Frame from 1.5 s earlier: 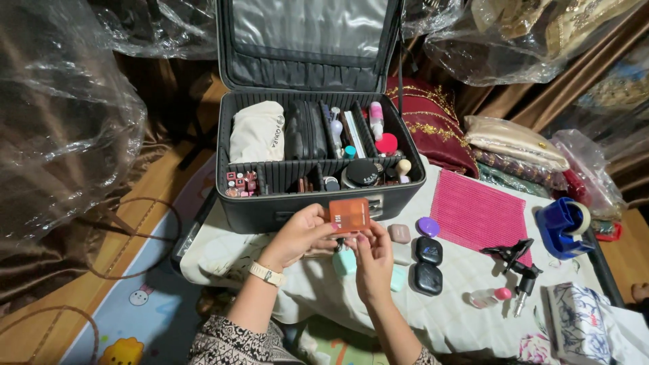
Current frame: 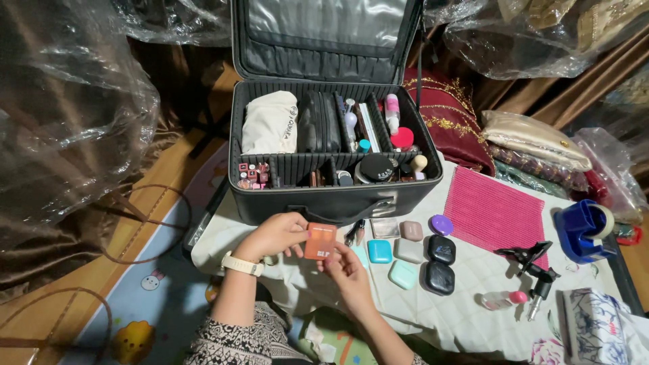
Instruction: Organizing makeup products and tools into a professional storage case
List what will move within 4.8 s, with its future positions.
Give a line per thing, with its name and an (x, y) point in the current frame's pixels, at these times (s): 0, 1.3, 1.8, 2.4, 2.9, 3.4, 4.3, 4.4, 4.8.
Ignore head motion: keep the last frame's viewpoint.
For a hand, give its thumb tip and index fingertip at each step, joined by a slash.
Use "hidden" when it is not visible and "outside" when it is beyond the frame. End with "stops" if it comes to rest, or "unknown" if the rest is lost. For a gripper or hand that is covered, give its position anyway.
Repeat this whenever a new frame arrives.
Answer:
orange BLP compact: (320, 241) (303, 243) (296, 242) stops
left hand: (307, 236)/(307, 236) (304, 240)/(302, 245) (281, 176)/(291, 167) (286, 178)/(295, 170) (287, 179)/(297, 174) (287, 180)/(296, 176) (274, 174)/(286, 171) stops
right hand: (330, 263)/(329, 245) (350, 239)/(344, 237) (291, 176)/(290, 173) (289, 175)/(285, 178) (289, 175)/(290, 182) (287, 175)/(290, 180) (289, 198)/(288, 190) (290, 199)/(288, 190) (284, 186)/(287, 179)

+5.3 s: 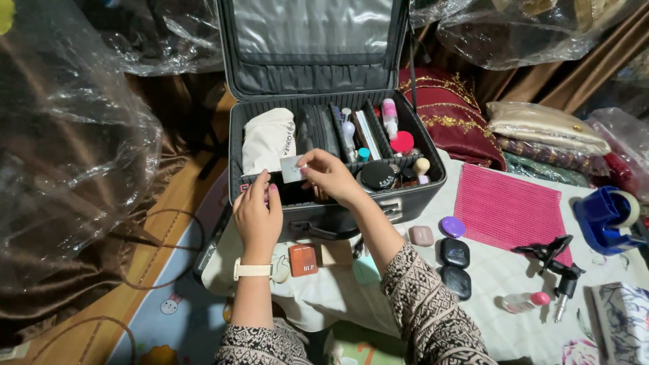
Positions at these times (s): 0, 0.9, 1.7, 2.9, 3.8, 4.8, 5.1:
small silver and purple square compact: (293, 168) (315, 188) (345, 258) (340, 247) (338, 254) (335, 290) (335, 282)
left hand: (273, 189)/(268, 172) (279, 191)/(283, 178) (292, 210)/(298, 200) (327, 240)/(333, 236) (331, 245)/(338, 242) (326, 266)/(331, 254) (325, 265)/(331, 252)
right hand: (303, 171)/(299, 162) (322, 195)/(330, 177) (357, 268)/(361, 248) (362, 250)/(338, 250) (353, 264)/(335, 264) (343, 295)/(350, 285) (343, 288)/(354, 286)

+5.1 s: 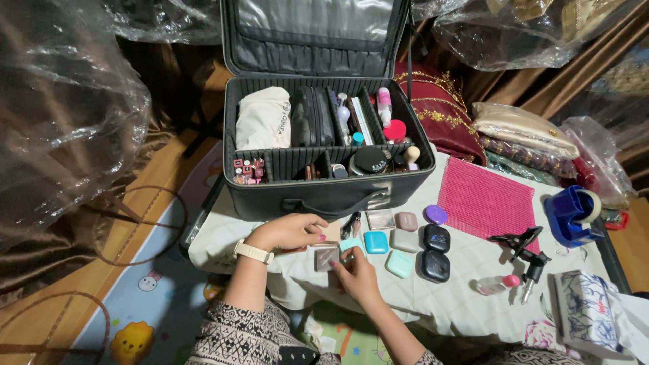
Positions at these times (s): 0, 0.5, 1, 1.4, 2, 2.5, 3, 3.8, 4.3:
dusty pink BLP compact: hidden hidden hidden hidden hidden hidden hidden (293, 160) (296, 145)
left hand: (320, 239)/(325, 228) (315, 213)/(331, 194) (281, 174)/(295, 165) (276, 170)/(287, 162) (270, 169)/(275, 158) (271, 167)/(277, 160) (270, 167)/(275, 160) (269, 164)/(272, 148) (294, 163)/(288, 157)
right hand: (334, 264)/(345, 262) (339, 250)/(341, 248) (306, 163)/(301, 153) (295, 175)/(285, 174) (300, 181)/(292, 180) (330, 195)/(324, 194) (291, 177)/(289, 175) (301, 163)/(297, 153) (310, 149)/(307, 134)

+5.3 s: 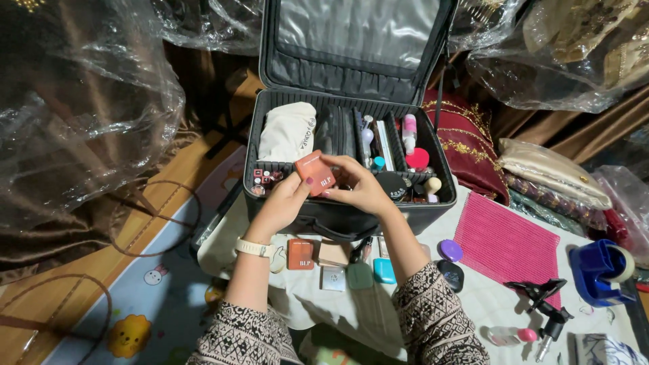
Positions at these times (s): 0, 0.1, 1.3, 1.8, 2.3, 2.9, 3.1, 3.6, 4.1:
dusty pink BLP compact: (315, 173) (317, 173) (307, 257) stops
left hand: (311, 182)/(320, 173) (309, 183)/(317, 180) (295, 246)/(295, 245) (294, 240)/(295, 246) (289, 241)/(287, 246) (312, 238)/(319, 237) (316, 203)/(325, 198) (313, 206)/(326, 199) (310, 203)/(326, 197)
right hand: (323, 196)/(324, 154) (323, 197)/(327, 146) (316, 272)/(314, 267) (313, 284)/(310, 262) (315, 282)/(314, 262) (336, 274)/(331, 260) (362, 232)/(356, 223) (359, 174)/(348, 167) (335, 184)/(332, 185)

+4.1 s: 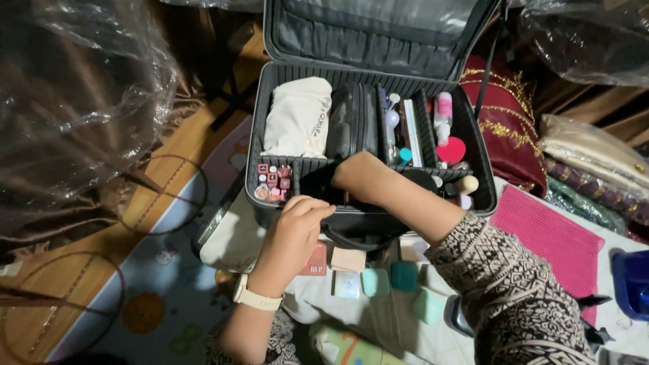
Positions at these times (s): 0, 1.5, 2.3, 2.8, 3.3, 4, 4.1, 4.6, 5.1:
shiny rose-gold square compact: hidden hidden (343, 160) (340, 196) (369, 214) (446, 297) (442, 310) (420, 326) (425, 329)
mint green rounded case: (375, 282) (375, 282) (375, 282) (375, 282) (375, 282) hidden hidden hidden (415, 284)
left hand: (316, 220)/(336, 214) (314, 218)/(335, 213) (323, 205)/(319, 177) (326, 213)/(322, 191) (353, 237)/(346, 217) (407, 302)/(407, 308) (395, 305)/(397, 308) (367, 299)/(384, 277) (393, 294)/(408, 285)
right hand: (347, 186)/(343, 187) (337, 182)/(342, 189) (363, 173)/(360, 157) (346, 232)/(335, 221) (389, 251)/(387, 233) (465, 324)/(454, 317) (460, 336)/(448, 331) (434, 350)/(423, 347) (440, 353)/(428, 345)

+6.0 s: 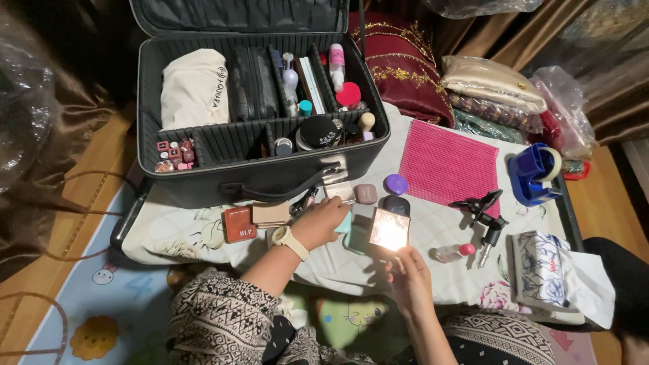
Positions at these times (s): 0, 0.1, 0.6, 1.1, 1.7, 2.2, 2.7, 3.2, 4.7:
shiny rose-gold square compact: (389, 230) (391, 230) (371, 231) (317, 232) (317, 226) stops
mint green rounded case: (344, 222) (354, 228) (357, 231) stops
left hand: (329, 233)/(344, 214) (338, 239)/(360, 218) (324, 218)/(348, 203) (291, 233)/(301, 236) (284, 233)/(303, 222) (208, 155)/(213, 140) (208, 152)/(216, 142) (205, 150)/(213, 142) (278, 177)/(279, 163)
right hand: (401, 253)/(395, 246) (405, 251)/(397, 244) (384, 255)/(380, 252) (330, 249)/(325, 250) (336, 256)/(334, 245) (250, 143)/(240, 131) (257, 150)/(261, 150) (250, 146)/(256, 150) (323, 153)/(323, 156)

